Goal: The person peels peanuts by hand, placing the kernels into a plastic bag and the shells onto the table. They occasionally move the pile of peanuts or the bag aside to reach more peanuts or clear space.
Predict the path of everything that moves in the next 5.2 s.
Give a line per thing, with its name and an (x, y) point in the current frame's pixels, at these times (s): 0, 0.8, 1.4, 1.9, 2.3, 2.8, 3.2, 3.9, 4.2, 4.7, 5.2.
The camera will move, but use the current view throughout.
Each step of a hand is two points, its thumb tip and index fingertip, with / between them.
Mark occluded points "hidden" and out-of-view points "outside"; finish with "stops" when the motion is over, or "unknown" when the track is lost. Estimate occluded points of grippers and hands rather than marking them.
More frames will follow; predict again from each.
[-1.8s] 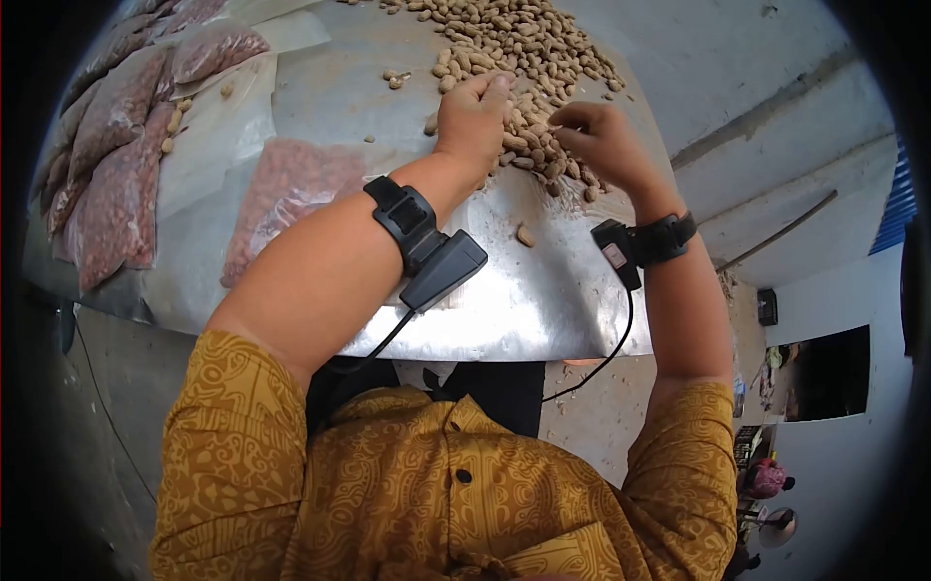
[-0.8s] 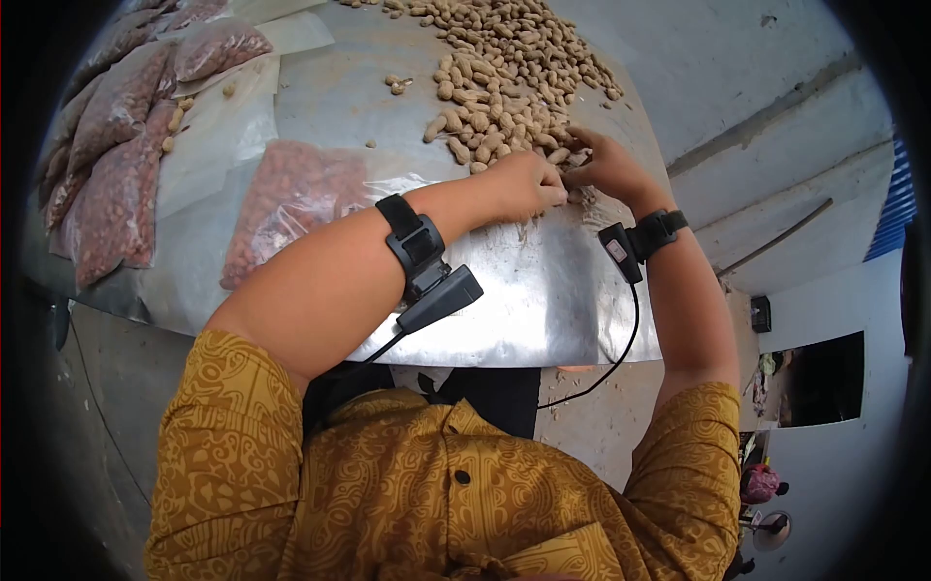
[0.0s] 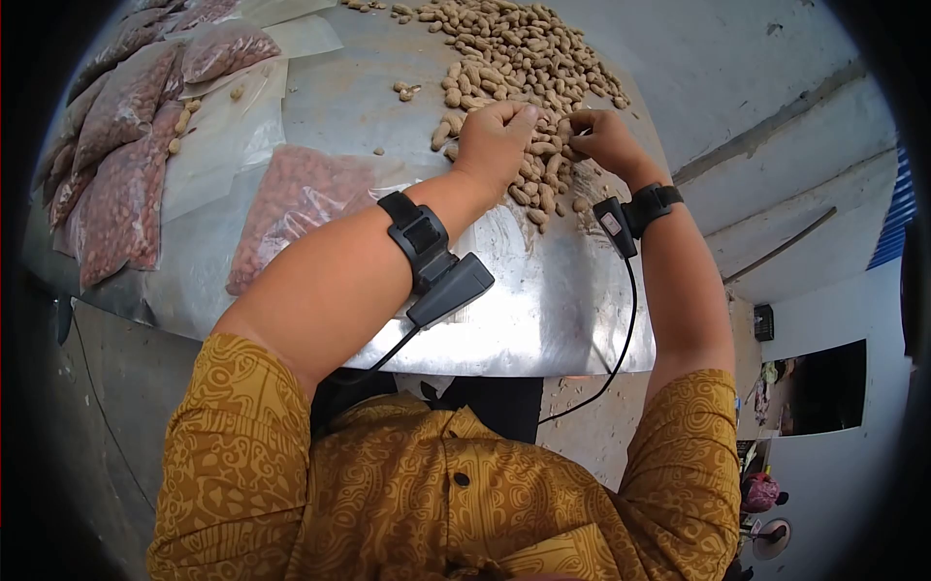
peanut pod: (567, 129) (579, 147) (579, 149) (575, 147) (571, 145) (565, 139) (560, 148) (554, 156) (572, 157) (574, 153) (626, 162)
left hand: (535, 111)/(543, 118) (574, 146)/(579, 138) (579, 148)/(577, 156) (581, 158)/(580, 168) (574, 140)/(570, 163) (554, 127)/(561, 147) (534, 131)/(556, 149) (541, 129)/(553, 150) (560, 132)/(567, 153) (559, 131)/(561, 155) (551, 123)/(551, 144)
right hand: (574, 142)/(566, 126) (582, 154)/(580, 138) (581, 161)/(576, 133) (578, 160)/(557, 137) (572, 160)/(562, 138) (578, 152)/(569, 135) (574, 155)/(560, 142) (556, 171)/(556, 145) (561, 168)/(563, 140) (566, 156)/(560, 138) (636, 147)/(628, 134)

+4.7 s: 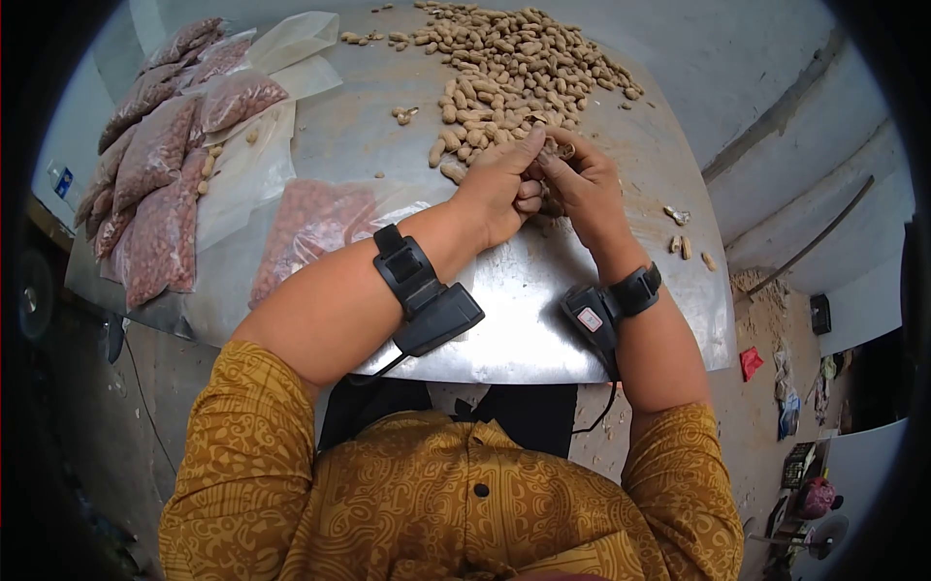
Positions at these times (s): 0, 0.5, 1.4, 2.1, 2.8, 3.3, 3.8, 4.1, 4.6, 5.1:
peanut pod: (554, 148) (615, 149) hidden hidden hidden hidden hidden hidden hidden hidden
peanut pod: hidden hidden (549, 202) (597, 149) (552, 147) (549, 146) (551, 135) (553, 136) (526, 151) (541, 147)
right hand: (545, 153)/(538, 135) (623, 130)/(613, 119) (556, 212)/(548, 194) (604, 143)/(593, 131) (558, 151)/(552, 140) (545, 152)/(535, 158) (556, 144)/(542, 154) (568, 139)/(551, 148) (539, 157)/(536, 144) (544, 157)/(546, 144)

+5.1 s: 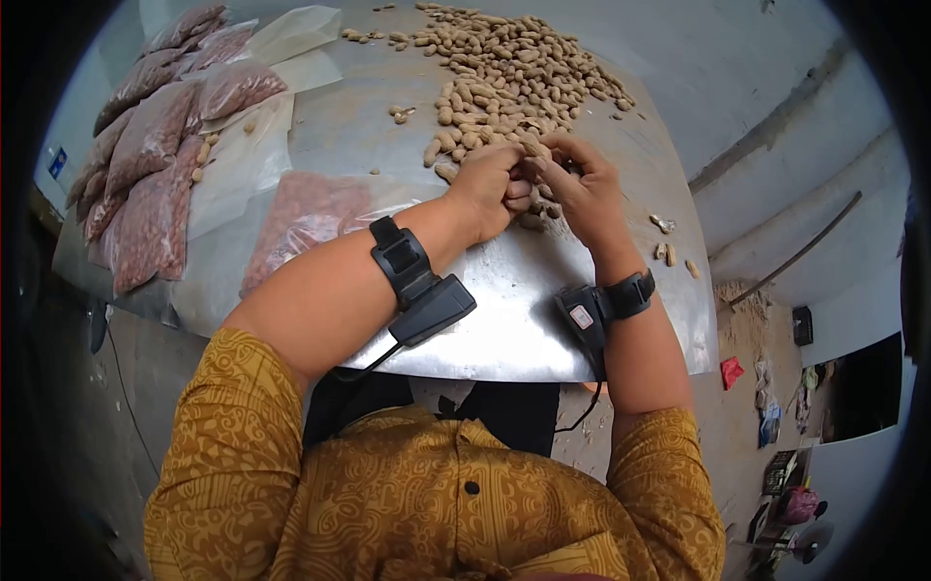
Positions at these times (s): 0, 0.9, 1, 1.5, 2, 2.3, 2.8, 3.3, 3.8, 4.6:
bunch of empty peanut shells: (669, 248) (669, 248) (669, 248) (665, 245) (695, 277) hidden hidden hidden hidden hidden
peanut pod: hidden hidden hidden hidden hidden hidden hidden (543, 153) (558, 149) (551, 170)
left hand: (523, 147)/(526, 156) (530, 135)/(539, 143) (526, 132)/(536, 140) (505, 115)/(518, 126) (515, 125)/(529, 137) (521, 129)/(533, 137) (492, 110)/(510, 120) (506, 114)/(519, 122) (550, 146)/(557, 145) (550, 170)/(546, 170)
right hand: (539, 161)/(541, 148) (755, 265)/(771, 266) (750, 252)/(760, 250) (658, 241)/(661, 204) (699, 283)/(693, 270) (733, 286)/(730, 273) (574, 171)/(579, 163) (547, 163)/(542, 154) (572, 159)/(563, 135) (544, 178)/(541, 148)

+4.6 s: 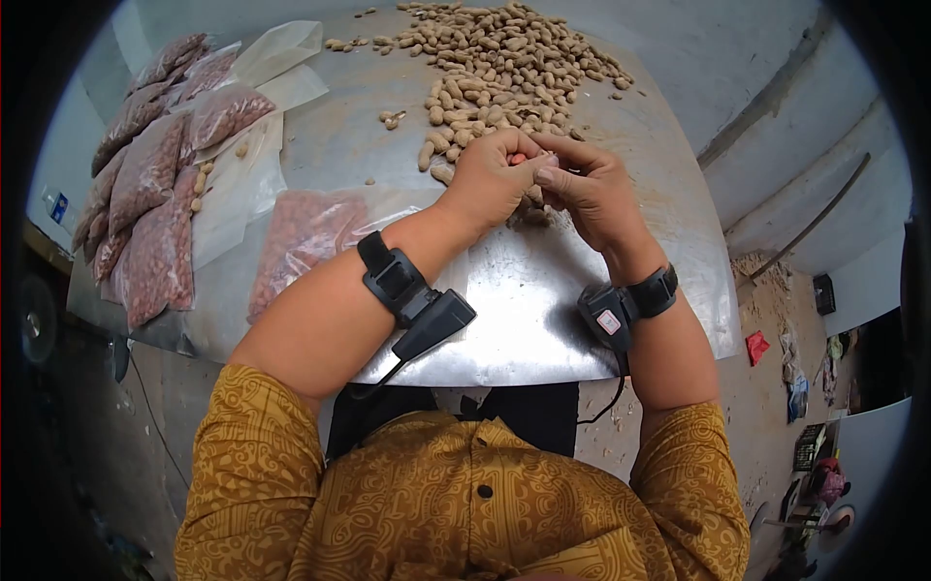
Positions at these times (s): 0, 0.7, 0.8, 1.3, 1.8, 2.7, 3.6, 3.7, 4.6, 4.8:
peanut pod: (545, 163) (548, 152) (546, 150) (552, 141) (529, 158) (643, 163) (650, 192) stops
left hand: (547, 161)/(542, 162) (544, 141)/(544, 149) (542, 139)/(541, 146) (526, 133)/(536, 143) (517, 145)/(528, 155) (528, 140)/(545, 148) (564, 162)/(564, 142) (567, 165)/(567, 147) (556, 161)/(557, 172) (545, 145)/(560, 156)
right hand: (540, 172)/(534, 140) (550, 160)/(545, 137) (550, 157)/(548, 136) (561, 150)/(556, 124) (545, 168)/(536, 140) (641, 156)/(637, 149) (576, 158)/(570, 144) (571, 163)/(568, 149) (551, 172)/(545, 149) (557, 165)/(554, 141)

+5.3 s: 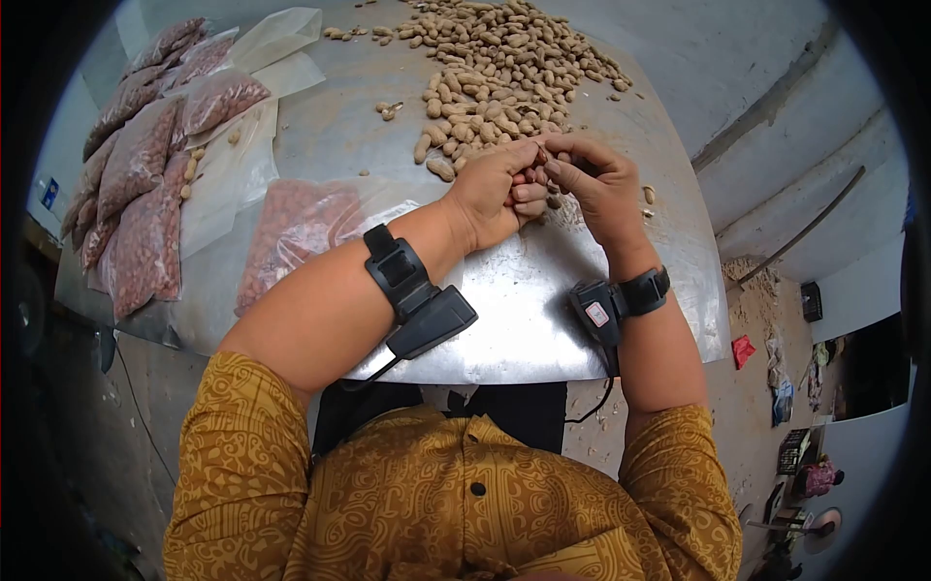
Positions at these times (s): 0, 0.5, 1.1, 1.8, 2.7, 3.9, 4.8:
peanut pod: hidden hidden (552, 168) (562, 155) (561, 154) (571, 161) (572, 151)
left hand: (534, 143)/(541, 154) (533, 150)/(532, 169) (514, 125)/(526, 143) (556, 166)/(555, 149) (552, 141)/(551, 171) (578, 160)/(569, 196) (555, 146)/(557, 159)
right hand: (553, 166)/(550, 145) (557, 170)/(554, 155) (562, 176)/(557, 160) (571, 165)/(571, 138) (569, 163)/(568, 137) (587, 140)/(566, 148) (594, 141)/(572, 137)

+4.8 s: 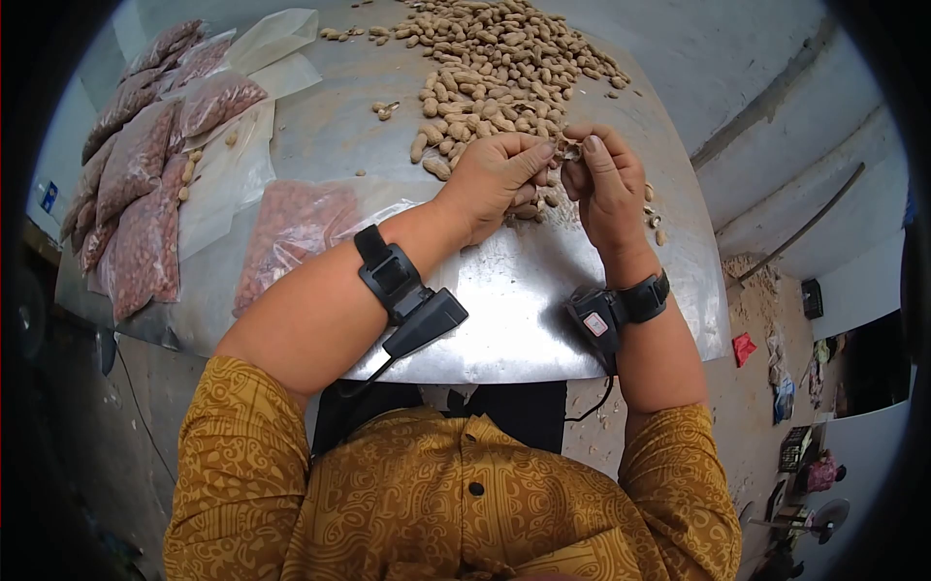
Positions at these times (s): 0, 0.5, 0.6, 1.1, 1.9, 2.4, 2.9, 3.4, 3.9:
handful of red peanut kernels: hidden hidden hidden (512, 155) (508, 149) (511, 153) (507, 167) (503, 182) (506, 152)
peanut pod: (567, 148) (563, 155) (562, 151) (548, 153) (548, 144) (548, 152) (552, 146) hidden hidden
left hand: (550, 143)/(553, 157) (548, 149)/(555, 149) (546, 148)/(551, 146) (545, 160)/(547, 149) (537, 153)/(537, 145) (539, 156)/(538, 150) (504, 118)/(505, 134) (519, 132)/(523, 150) (509, 121)/(521, 133)
right hand: (590, 138)/(567, 135) (579, 149)/(557, 131) (573, 149)/(553, 131) (559, 158)/(546, 137) (555, 152)/(554, 142) (556, 158)/(557, 150) (562, 151)/(559, 138) (546, 163)/(551, 145) (620, 145)/(620, 135)

